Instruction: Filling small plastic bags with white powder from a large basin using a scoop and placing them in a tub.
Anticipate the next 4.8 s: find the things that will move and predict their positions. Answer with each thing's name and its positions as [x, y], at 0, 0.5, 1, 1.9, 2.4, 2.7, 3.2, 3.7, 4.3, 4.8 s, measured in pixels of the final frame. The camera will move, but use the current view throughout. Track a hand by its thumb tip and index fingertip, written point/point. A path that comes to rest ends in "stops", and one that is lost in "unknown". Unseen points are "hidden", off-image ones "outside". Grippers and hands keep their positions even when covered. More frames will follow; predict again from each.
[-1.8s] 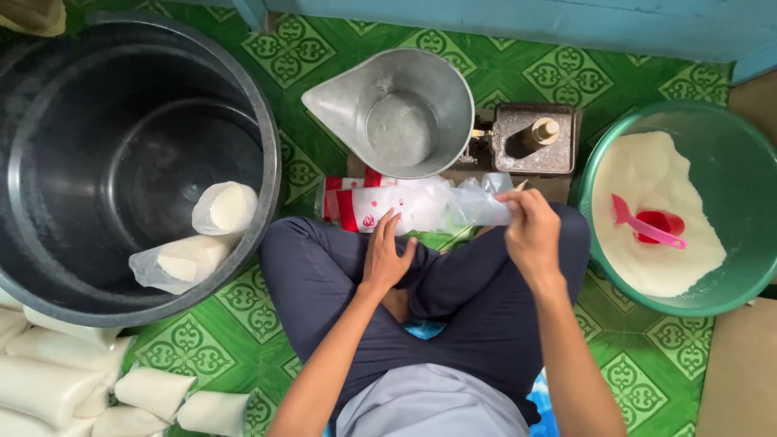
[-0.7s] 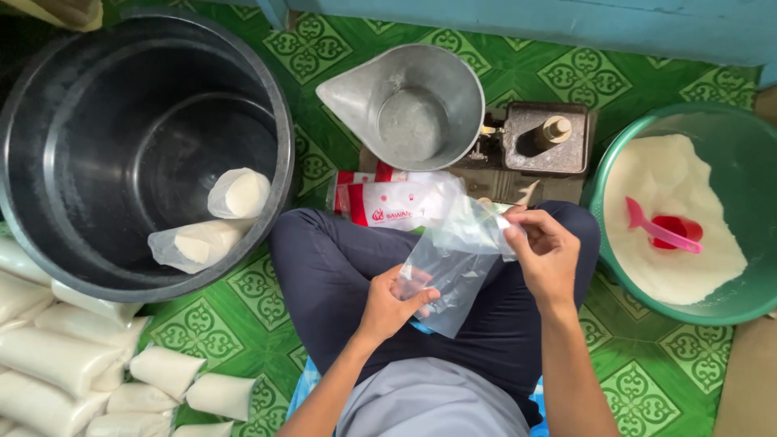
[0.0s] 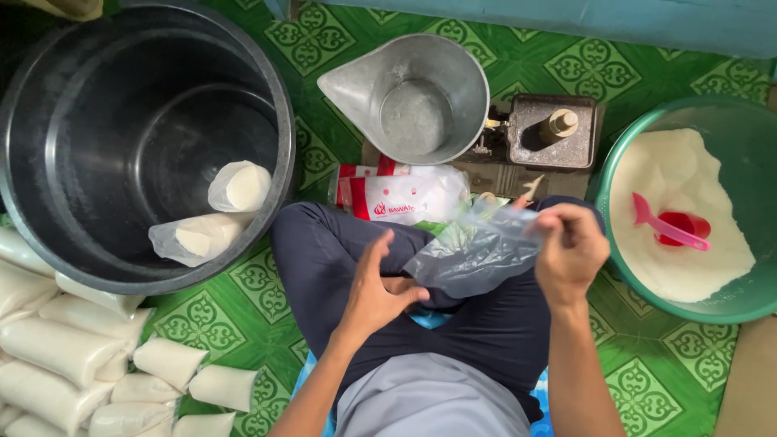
small clear plastic bag: [476, 252] [458, 281] [456, 260] [544, 275] [586, 300] [581, 309] [590, 299] [609, 276] [734, 209] [697, 214]
red plastic scoop cup: [682, 229] [682, 229] [682, 229] [682, 229] [682, 229] [684, 246] [656, 248] [693, 194] [701, 222] outside
left hand: [431, 294]/[388, 231] [452, 278]/[452, 249] [474, 291]/[453, 257] [528, 275]/[553, 263] [568, 283]/[598, 273] [565, 293]/[588, 279] [580, 287]/[595, 269] [592, 262]/[608, 242] [713, 204]/[726, 174] [691, 200]/[707, 174]
right hand: [541, 215]/[541, 216] [460, 244]/[462, 240] [467, 255]/[469, 263] [552, 298]/[553, 288] [653, 255]/[655, 246] [699, 242]/[693, 240] [646, 256]/[659, 240] [666, 203]/[699, 185] [715, 217]/[716, 215] outside

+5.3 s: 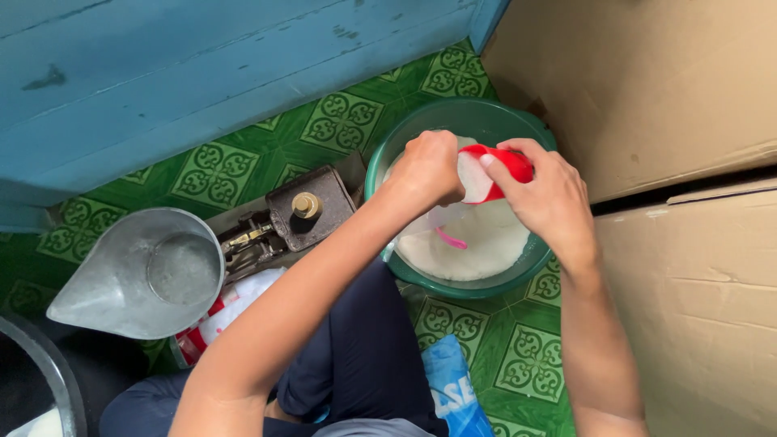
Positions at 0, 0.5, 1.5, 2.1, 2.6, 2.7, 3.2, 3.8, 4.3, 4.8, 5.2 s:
small clear plastic bag: [444, 215] [451, 209] [449, 162] [430, 163] [437, 162] [441, 162] [457, 163] [449, 186] [450, 181] [437, 199] [456, 160]
red plastic scoop cup: [494, 171] [500, 143] [530, 138] [495, 206] [496, 214] [497, 207] [525, 158] [499, 154] [495, 135] [480, 126] [526, 141]
left hand: [443, 194]/[445, 178] [460, 173]/[454, 169] [439, 176]/[434, 131] [417, 182]/[419, 135] [428, 178]/[427, 131] [436, 177]/[434, 129] [454, 181]/[451, 127] [467, 190]/[458, 137] [473, 178]/[464, 131] [458, 163]/[452, 140] [450, 180]/[443, 133]
right hand: [485, 159]/[500, 151] [464, 149]/[511, 122] [545, 126]/[550, 114] [493, 215]/[501, 197] [497, 208]/[495, 204] [508, 202]/[505, 194] [544, 145]/[544, 137] [496, 145]/[515, 137] [465, 143]/[511, 119] [452, 134]/[500, 114] [536, 126]/[545, 118]

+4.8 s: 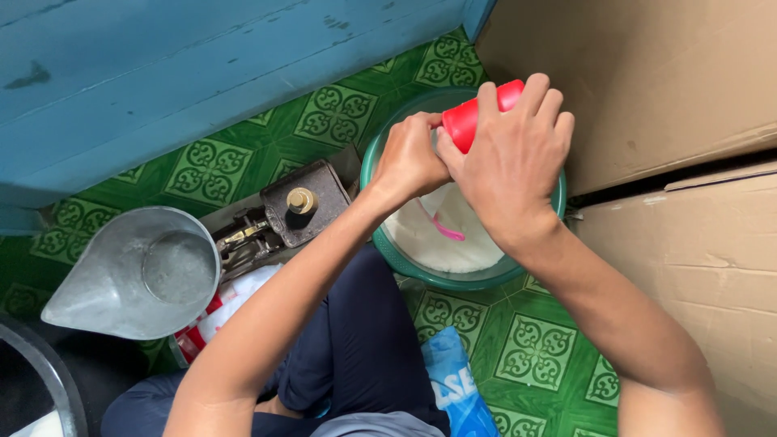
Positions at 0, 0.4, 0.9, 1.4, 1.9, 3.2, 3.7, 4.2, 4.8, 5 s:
small clear plastic bag: [435, 194] [454, 154] [441, 172] [445, 175] [441, 159] [441, 162] [428, 204] [453, 159] [446, 165] [446, 160]
red plastic scoop cup: [478, 118] [526, 132] [486, 186] [473, 216] [508, 191] [485, 134] [473, 128] [540, 130] [466, 219] [462, 228]
left hand: [456, 157]/[449, 133] [448, 174]/[440, 126] [435, 194]/[430, 141] [439, 194]/[434, 141] [440, 179]/[434, 128] [463, 177]/[448, 131] [455, 171]/[453, 141] [444, 178]/[441, 132] stops
right hand: [449, 127]/[499, 105] [535, 117]/[544, 108] [478, 203]/[488, 178] [467, 231]/[465, 214] [523, 184]/[519, 173] [456, 146]/[497, 115] [448, 149]/[485, 106] [541, 118]/[564, 108] [462, 234]/[472, 208] [452, 241]/[457, 220]

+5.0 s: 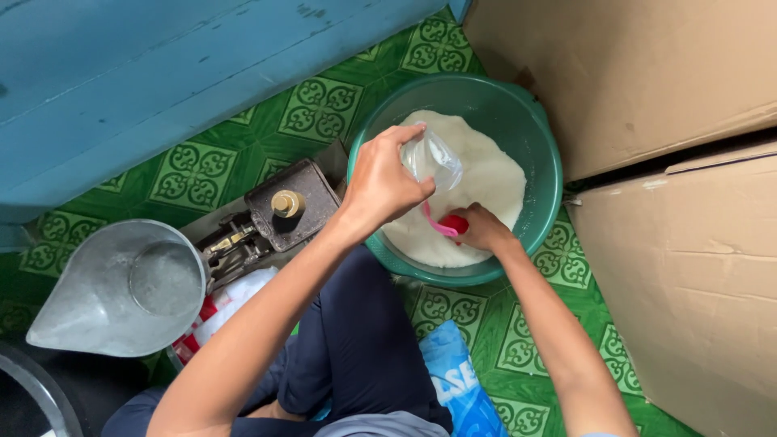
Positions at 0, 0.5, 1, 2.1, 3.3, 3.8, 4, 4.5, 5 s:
red plastic scoop cup: [455, 225] [486, 212] [511, 172] [465, 166] [496, 195] [461, 216] stops
left hand: [428, 182]/[421, 127] [435, 177]/[429, 119] [438, 180]/[429, 122] [455, 178]/[440, 127] [443, 181]/[435, 128] [445, 182]/[437, 129] [445, 182]/[437, 129] [440, 185]/[434, 134] [436, 184]/[430, 133]
right hand: [446, 238]/[450, 216] [501, 199]/[496, 190] [531, 138]/[524, 125] [446, 148]/[490, 112] [497, 184]/[515, 181] [491, 172]/[493, 177] [464, 173]/[483, 170] [482, 174]/[479, 182] [484, 166]/[479, 169]

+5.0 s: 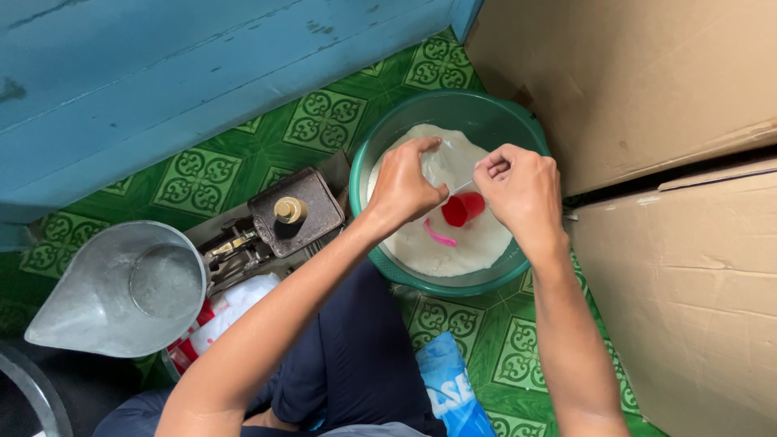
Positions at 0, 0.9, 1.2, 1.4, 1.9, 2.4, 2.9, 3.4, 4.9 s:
small clear plastic bag: [450, 168] [457, 178] [469, 182] [472, 180] [492, 188] [490, 194] [487, 193] [486, 196] [484, 201]
left hand: [442, 188]/[437, 140] [431, 168]/[428, 143] [439, 165]/[443, 150] [448, 155]/[449, 136] [461, 154]/[459, 148] [462, 142]/[458, 147] [461, 155]/[457, 152] [456, 142]/[445, 146] [452, 159]/[444, 163]
right hand: [489, 171]/[484, 174] [497, 162]/[494, 162] [508, 171]/[508, 171] [516, 173]/[515, 173] [540, 176]/[538, 178] [533, 180]/[532, 181] [534, 184]/[532, 183] [538, 187]/[538, 185] [535, 191]/[533, 187]

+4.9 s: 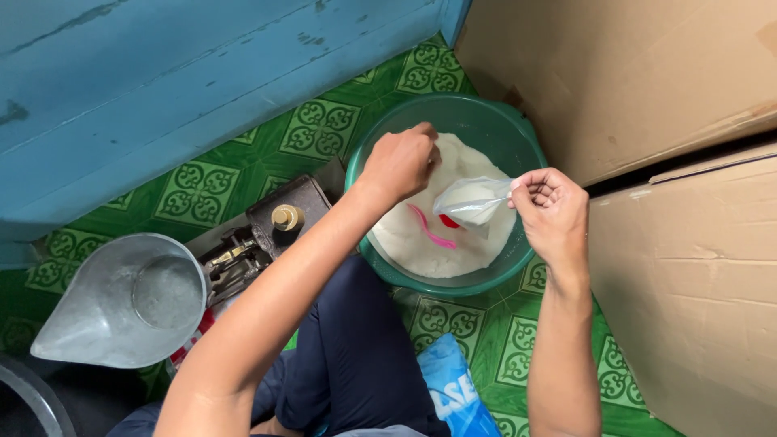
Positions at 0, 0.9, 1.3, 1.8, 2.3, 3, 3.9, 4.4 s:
small clear plastic bag: [470, 202] [443, 193] [441, 192] [434, 177] [411, 186] [403, 190] [415, 194] [413, 196]
red plastic scoop cup: [449, 221] [449, 221] [449, 221] [457, 203] [468, 168] [457, 192] [403, 140] [352, 123]
left hand: [437, 162]/[430, 167] [407, 189]/[431, 162] [416, 195]/[435, 158] [408, 192]/[429, 151] [386, 204]/[403, 158] [382, 207]/[396, 165] [399, 210]/[410, 162] [403, 210]/[410, 167]
right hand: [518, 190]/[517, 186] [483, 180]/[480, 178] [482, 184]/[481, 184] [458, 203]/[477, 191] [454, 191]/[472, 167] [455, 198]/[461, 188] [465, 147]/[478, 125] [437, 160]/[462, 116]

